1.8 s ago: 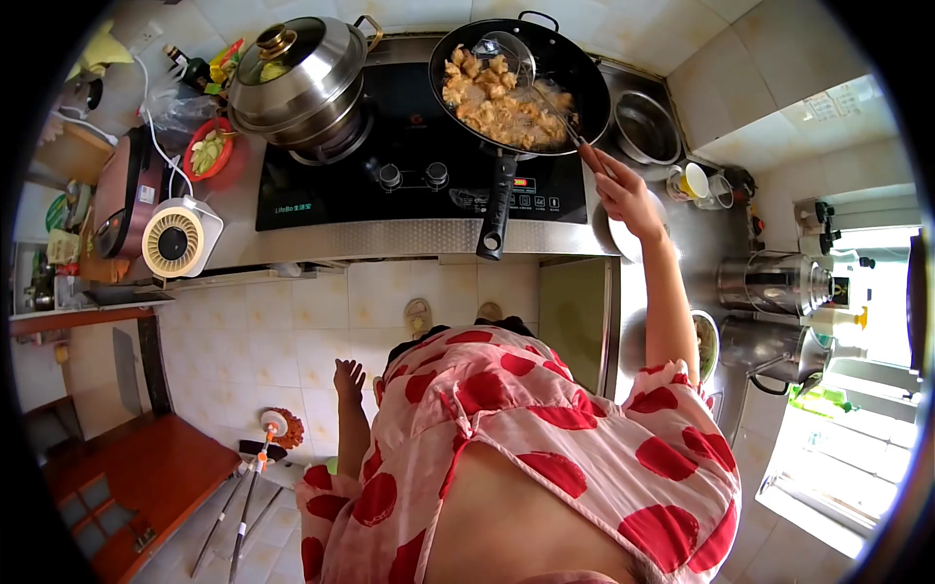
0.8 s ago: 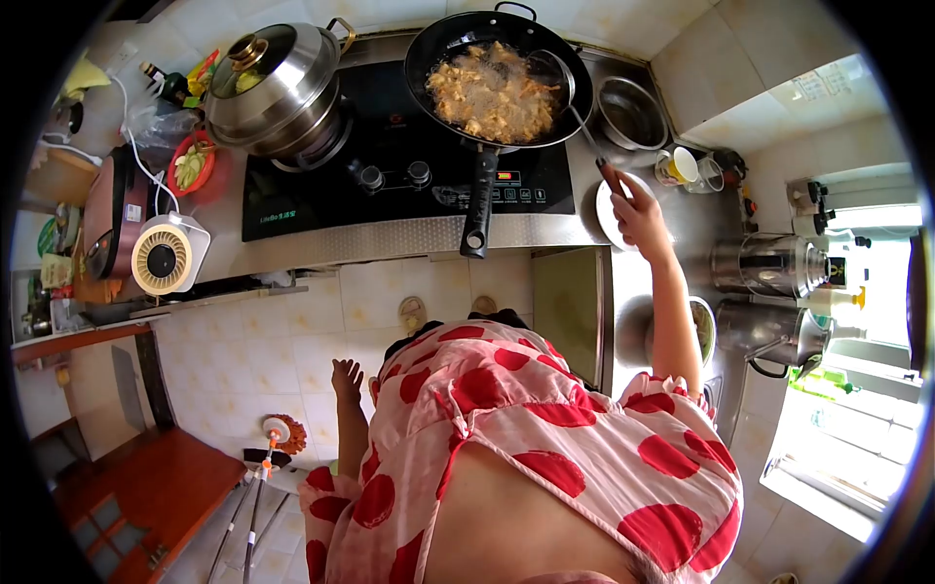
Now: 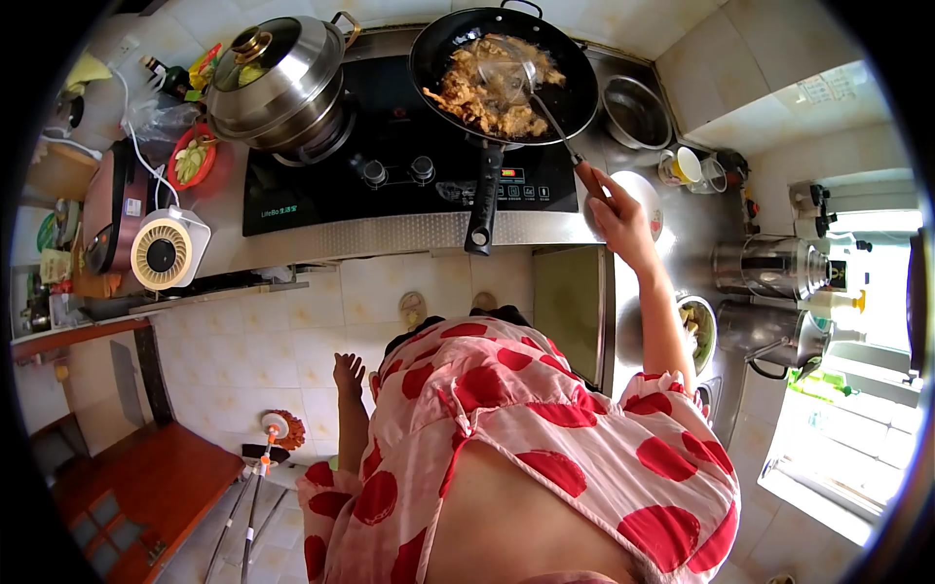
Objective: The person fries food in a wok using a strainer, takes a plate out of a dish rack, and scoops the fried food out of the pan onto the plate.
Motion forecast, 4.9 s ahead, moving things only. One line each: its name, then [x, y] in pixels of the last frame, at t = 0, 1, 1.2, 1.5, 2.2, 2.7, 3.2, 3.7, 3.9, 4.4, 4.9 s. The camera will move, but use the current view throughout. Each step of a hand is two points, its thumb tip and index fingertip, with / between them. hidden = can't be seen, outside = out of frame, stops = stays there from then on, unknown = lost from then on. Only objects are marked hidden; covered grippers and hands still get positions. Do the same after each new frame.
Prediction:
metal mesh strainer with wooden handle: [530, 93] [558, 58] [563, 51] [516, 69] [514, 103] [556, 95] [535, 97] [517, 102] [519, 87] [566, 57] [514, 79]
right hand: [592, 205]/[593, 176] [586, 188]/[586, 166] [604, 157]/[609, 130] [583, 155]/[578, 132] [584, 187]/[583, 160] [606, 187]/[601, 164] [610, 222]/[610, 189] [598, 207]/[596, 180] [596, 202]/[593, 175] [609, 143]/[611, 117] [609, 182]/[603, 155]

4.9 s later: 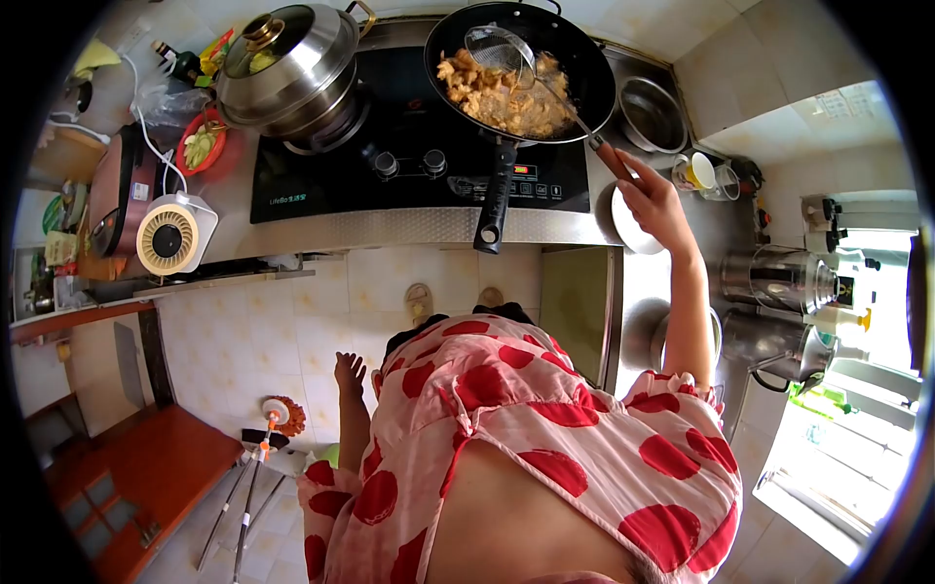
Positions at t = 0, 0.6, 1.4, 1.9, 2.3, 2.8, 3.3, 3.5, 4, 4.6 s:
metal mesh strainer with wooden handle: [532, 76] [542, 99] [554, 98] [539, 102] [549, 107] [596, 83] [556, 82] [530, 97] [588, 87] [584, 97]
right hand: [624, 185]/[619, 158] [620, 209]/[617, 182] [614, 214]/[615, 187] [606, 208]/[608, 179] [611, 216]/[612, 189] [633, 191]/[636, 162] [620, 203]/[618, 175] [604, 209]/[606, 180] [633, 208]/[637, 180] [628, 218]/[629, 191]

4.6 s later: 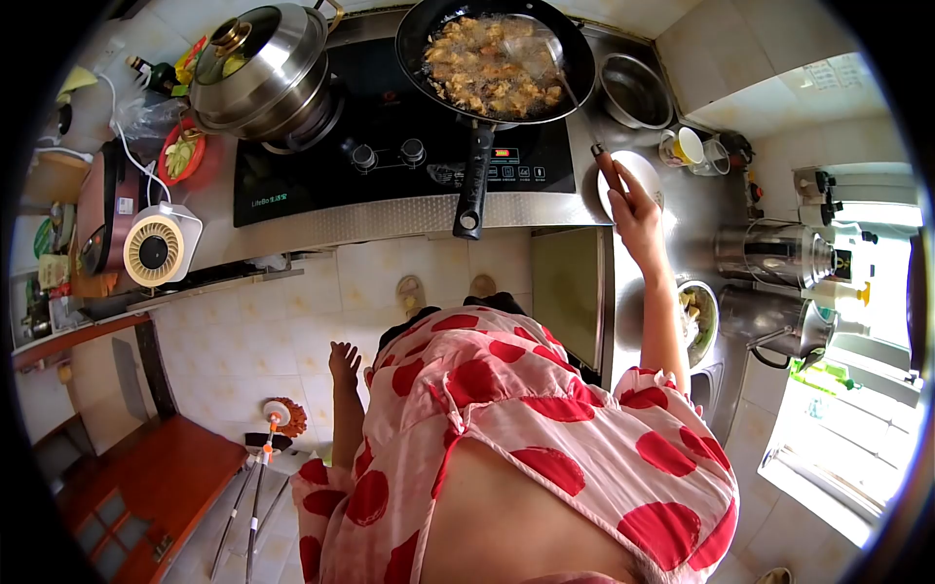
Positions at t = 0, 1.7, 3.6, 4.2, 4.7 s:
metal mesh strainer with wooden handle: [558, 73] [548, 42] [583, 62] [508, 72] [523, 61]
right hand: [612, 195]/[612, 167] [597, 124]/[601, 96] [626, 163]/[628, 135] [595, 195]/[596, 164] [588, 174]/[587, 146]

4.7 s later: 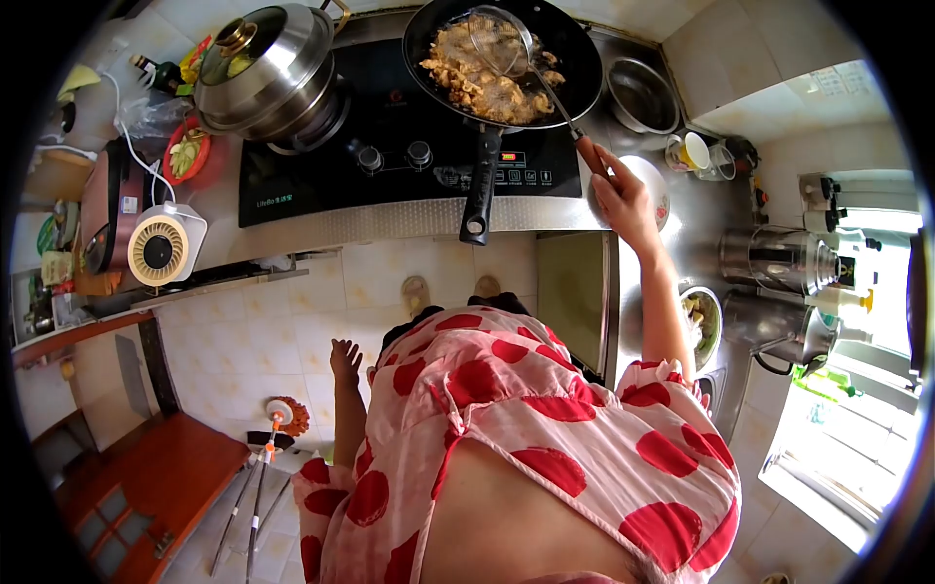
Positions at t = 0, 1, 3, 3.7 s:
metal mesh strainer with wooden handle: [530, 66] [497, 56] [510, 71] [519, 77]
right hand: [594, 180]/[594, 152] [591, 168]/[591, 136] [593, 195]/[593, 163] [597, 201]/[596, 169]

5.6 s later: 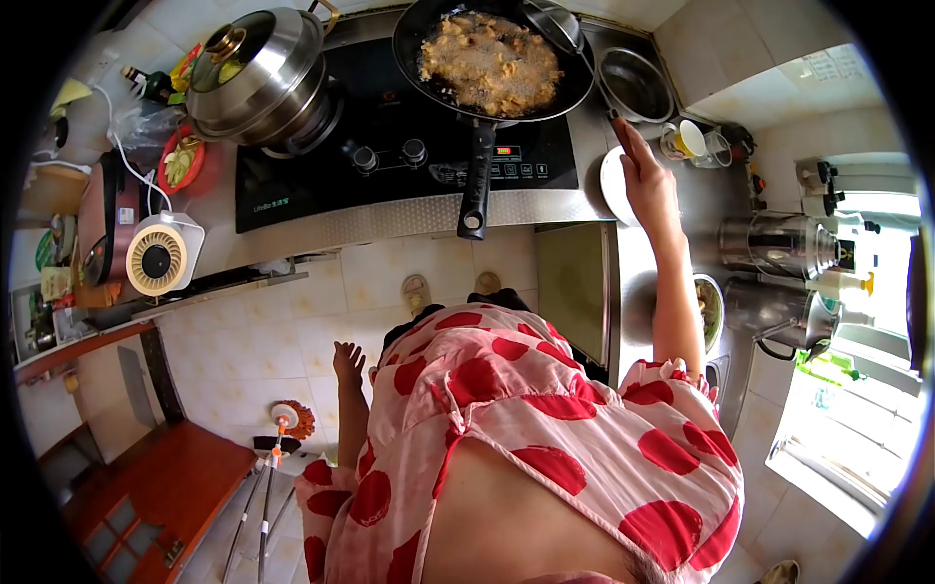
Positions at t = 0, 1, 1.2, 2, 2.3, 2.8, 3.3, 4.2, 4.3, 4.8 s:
metal mesh strainer with wooden handle: [579, 51] [498, 49] [497, 57] [507, 74] [497, 70] [478, 72] [492, 81] [553, 28] [532, 32] [516, 69]
right hand: [627, 157]/[627, 125] [582, 165]/[580, 131] [573, 159]/[568, 132] [579, 188]/[578, 161] [576, 177]/[575, 145] [554, 183]/[551, 148] [568, 193]/[565, 158] [598, 120]/[595, 89] [587, 121]/[586, 94] [604, 173]/[604, 141]

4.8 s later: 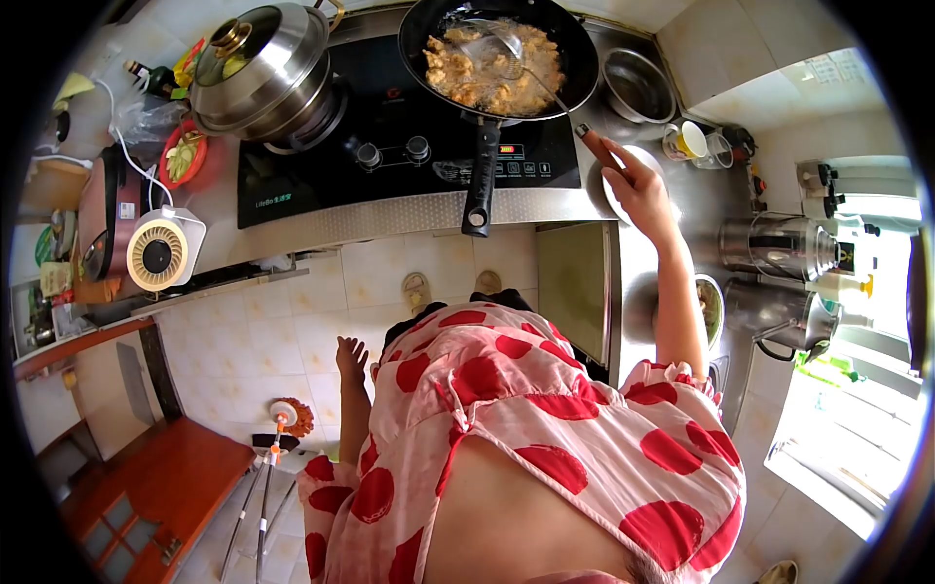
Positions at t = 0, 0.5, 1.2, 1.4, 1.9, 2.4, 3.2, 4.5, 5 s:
metal mesh strainer with wooden handle: [523, 67] [578, 47] [529, 61] [495, 67] [551, 39] [507, 50] [533, 53] [494, 85] [484, 109]
right hand: [609, 172]/[609, 140] [629, 157]/[630, 128] [591, 171]/[592, 143] [580, 166]/[575, 143] [603, 144]/[606, 117] [590, 127]/[579, 106] [623, 181]/[621, 152] [567, 194]/[569, 170] [557, 204]/[558, 181]

